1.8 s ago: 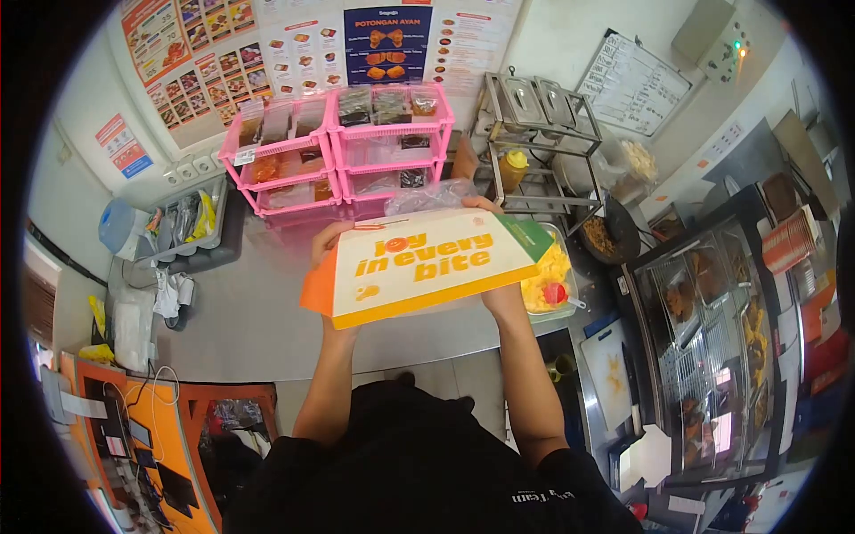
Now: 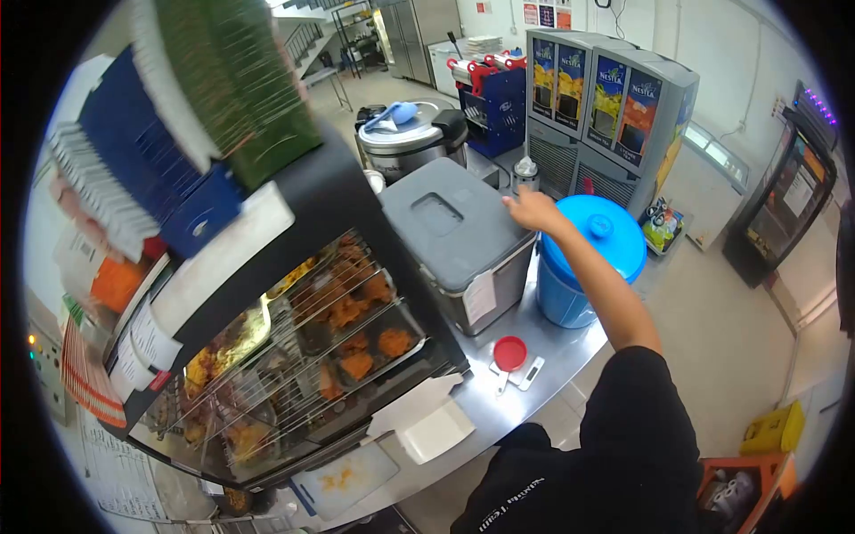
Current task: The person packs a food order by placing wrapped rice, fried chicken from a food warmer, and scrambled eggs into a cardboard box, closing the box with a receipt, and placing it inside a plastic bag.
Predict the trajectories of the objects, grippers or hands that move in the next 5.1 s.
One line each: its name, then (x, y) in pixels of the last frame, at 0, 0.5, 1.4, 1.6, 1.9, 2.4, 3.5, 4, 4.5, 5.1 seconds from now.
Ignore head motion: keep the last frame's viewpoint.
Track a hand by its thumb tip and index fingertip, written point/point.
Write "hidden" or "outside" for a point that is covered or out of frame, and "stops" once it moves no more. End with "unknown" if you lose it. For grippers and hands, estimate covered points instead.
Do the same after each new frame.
gray cooler lid: (454, 220) (464, 176) (406, 167) stops
paper-wrapped rice portion: hidden hidden (456, 226) (449, 209) (458, 209) (452, 208) (459, 224) (460, 209) (454, 204) (447, 198)
left hand: (310, 531)/outside (509, 220)/(495, 168) (436, 235)/(433, 200) (437, 235)/(434, 199) (437, 237)/(434, 200) (442, 235)/(437, 198) stops
right hand: (506, 203)/(523, 195) (495, 149)/(487, 152) (463, 270)/(447, 270) (442, 258)/(430, 258) (439, 262)/(451, 259) (454, 281)/(469, 284) (452, 278)/(454, 283) (465, 283)/(454, 289) (436, 260)/(426, 253) (468, 289)/(458, 281)

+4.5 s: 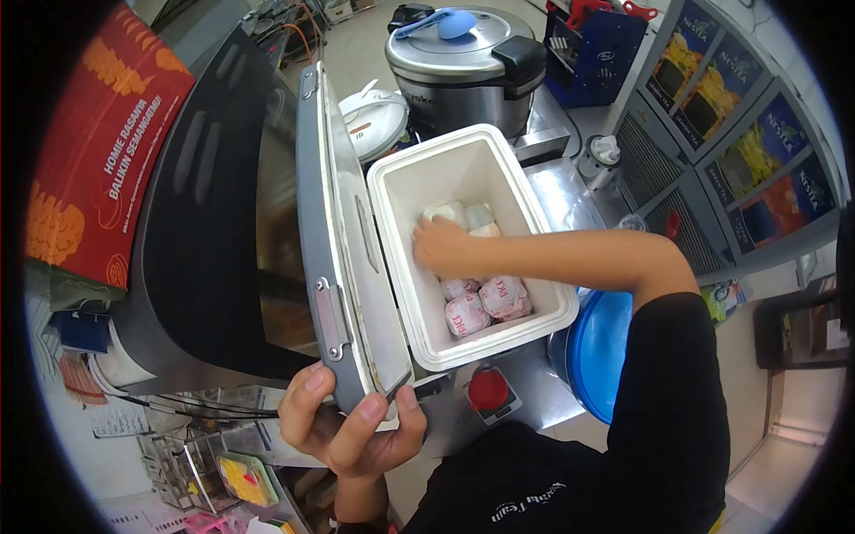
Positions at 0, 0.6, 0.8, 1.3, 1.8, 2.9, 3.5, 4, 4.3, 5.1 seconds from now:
gray cooler lid: (345, 243) (344, 249) (348, 247) (504, 273) (448, 324) hidden hidden hidden hidden hidden
paper-wrapped rice portion: (460, 286) (464, 298) (481, 287) (657, 312) (414, 480) outside outside outside outside outside
left hand: (391, 397)/(370, 401) (394, 397)/(372, 398) (409, 392)/(398, 391) (574, 381)/(581, 350) (361, 461)/(420, 440) outside outside outside outside outside
right hand: (436, 266)/(427, 249) (459, 331)/(455, 304) (454, 290)/(464, 280) (667, 327)/(663, 287) (432, 520)/(418, 509) outside outside outside outside outside

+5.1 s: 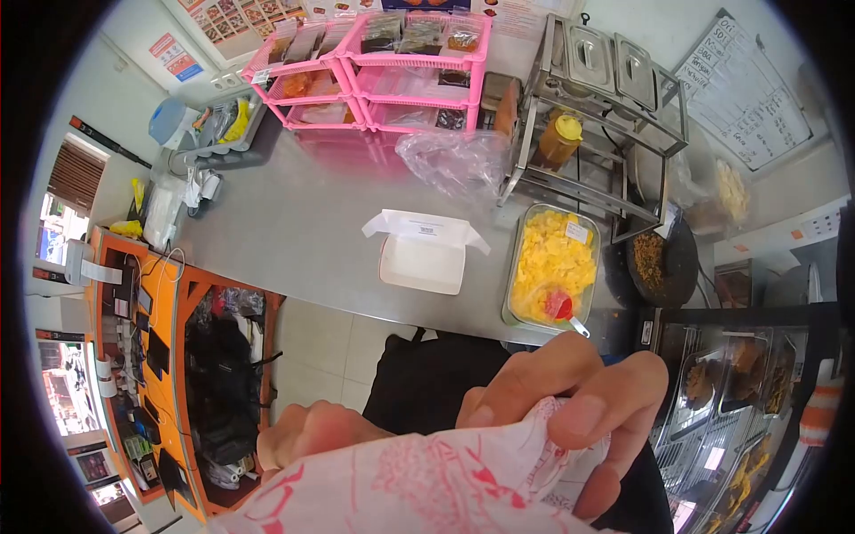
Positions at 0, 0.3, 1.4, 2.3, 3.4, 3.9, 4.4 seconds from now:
paper-wrapped rice portion: (427, 487) (438, 298) (409, 287) (416, 297) (417, 298) (419, 303) (461, 410)
left hand: (307, 390)/(352, 337) (341, 339)/(394, 284) (395, 307)/(389, 268) (374, 295)/(382, 257) (358, 289)/(377, 255) (358, 294)/(377, 262) (352, 401)/(349, 334)
right hand: (609, 510)/(589, 387) (491, 336)/(511, 260) (443, 276)/(435, 252) (473, 246)/(431, 245) (477, 246)/(430, 244) (478, 252)/(432, 250) (557, 354)/(464, 321)

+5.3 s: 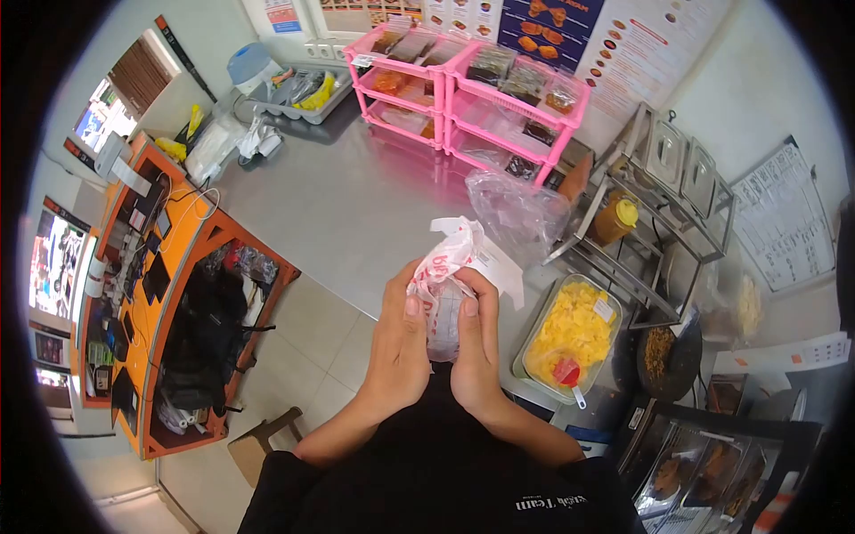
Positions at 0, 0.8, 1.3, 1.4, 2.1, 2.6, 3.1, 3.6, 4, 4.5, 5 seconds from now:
paper-wrapped rice portion: (445, 294) (298, 203) (292, 185) (317, 194) (339, 215) (341, 218) (343, 223) (345, 224) (346, 228) (349, 238) (348, 240)
left hand: (409, 297)/(425, 264) (283, 203)/(308, 194) (287, 179)/(306, 175) (316, 187)/(334, 182) (328, 227)/(336, 205) (326, 210)/(328, 205) (321, 239)/(327, 224) (316, 239)/(318, 230) (312, 238)/(317, 227) (307, 259)/(314, 248) (307, 258)/(320, 252)
right hand: (467, 301)/(458, 272) (279, 221)/(292, 178) (280, 192)/(293, 163) (310, 205)/(326, 182) (355, 216)/(355, 202) (353, 235)/(351, 221) (344, 258)/(344, 247) (359, 249)/(361, 245) (364, 268)/(365, 258) (367, 268)/(367, 260) (372, 272)/(363, 260)

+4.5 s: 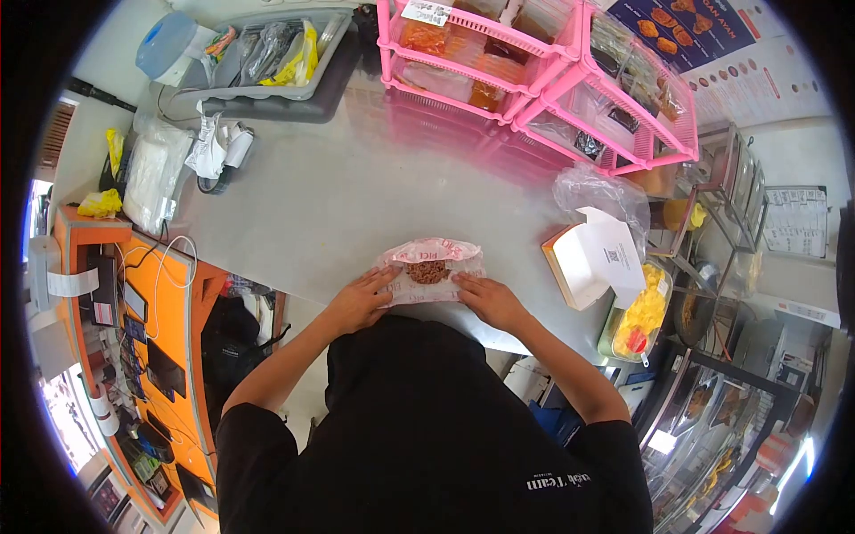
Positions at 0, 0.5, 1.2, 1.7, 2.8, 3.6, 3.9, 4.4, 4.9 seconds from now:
left hand: (380, 311)/(388, 298) (381, 310)/(397, 300) (396, 291)/(397, 281) (397, 297)/(399, 278) (401, 284)/(398, 277) (403, 266)/(398, 241) (407, 271)/(416, 249) (401, 297)/(408, 286) (390, 287)/(395, 271)
right hand: (466, 304)/(463, 294) (471, 306)/(457, 295) (464, 285)/(463, 278) (467, 287)/(469, 281) (462, 283)/(463, 278) (454, 260)/(458, 246) (451, 270)/(449, 261) (460, 293)/(456, 284) (455, 288)/(454, 281)

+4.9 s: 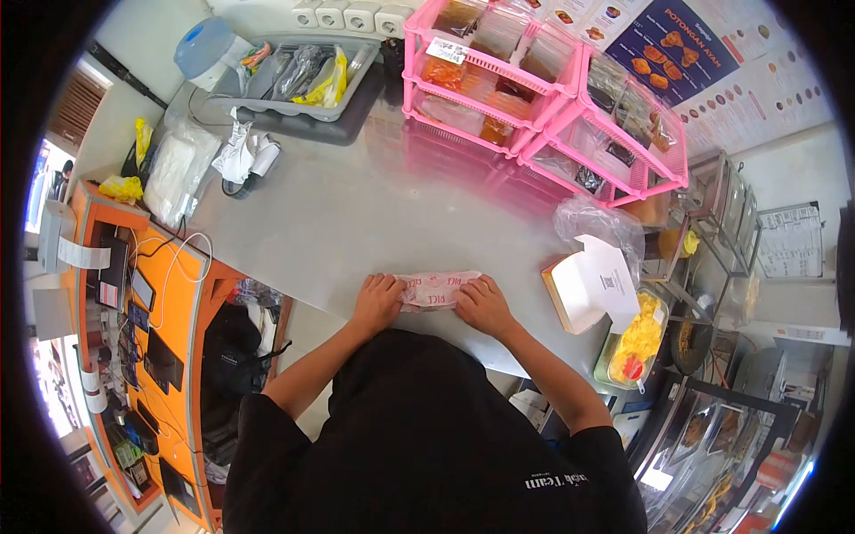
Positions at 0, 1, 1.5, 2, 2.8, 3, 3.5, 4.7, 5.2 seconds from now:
left hand: (397, 300)/(403, 286) (418, 310)/(426, 279) (410, 312)/(412, 300) (407, 304)/(404, 301) (411, 306)/(408, 300) (407, 315)/(406, 306) (407, 304)/(407, 294) (410, 295)/(410, 289) (426, 297)/(425, 292)
right hand: (458, 305)/(458, 297) (449, 300)/(443, 295) (457, 309)/(452, 301) (451, 300)/(452, 294) (449, 302)/(449, 294) (449, 313)/(449, 299) (450, 302)/(448, 295) (445, 291)/(445, 285) (469, 261)/(442, 266)

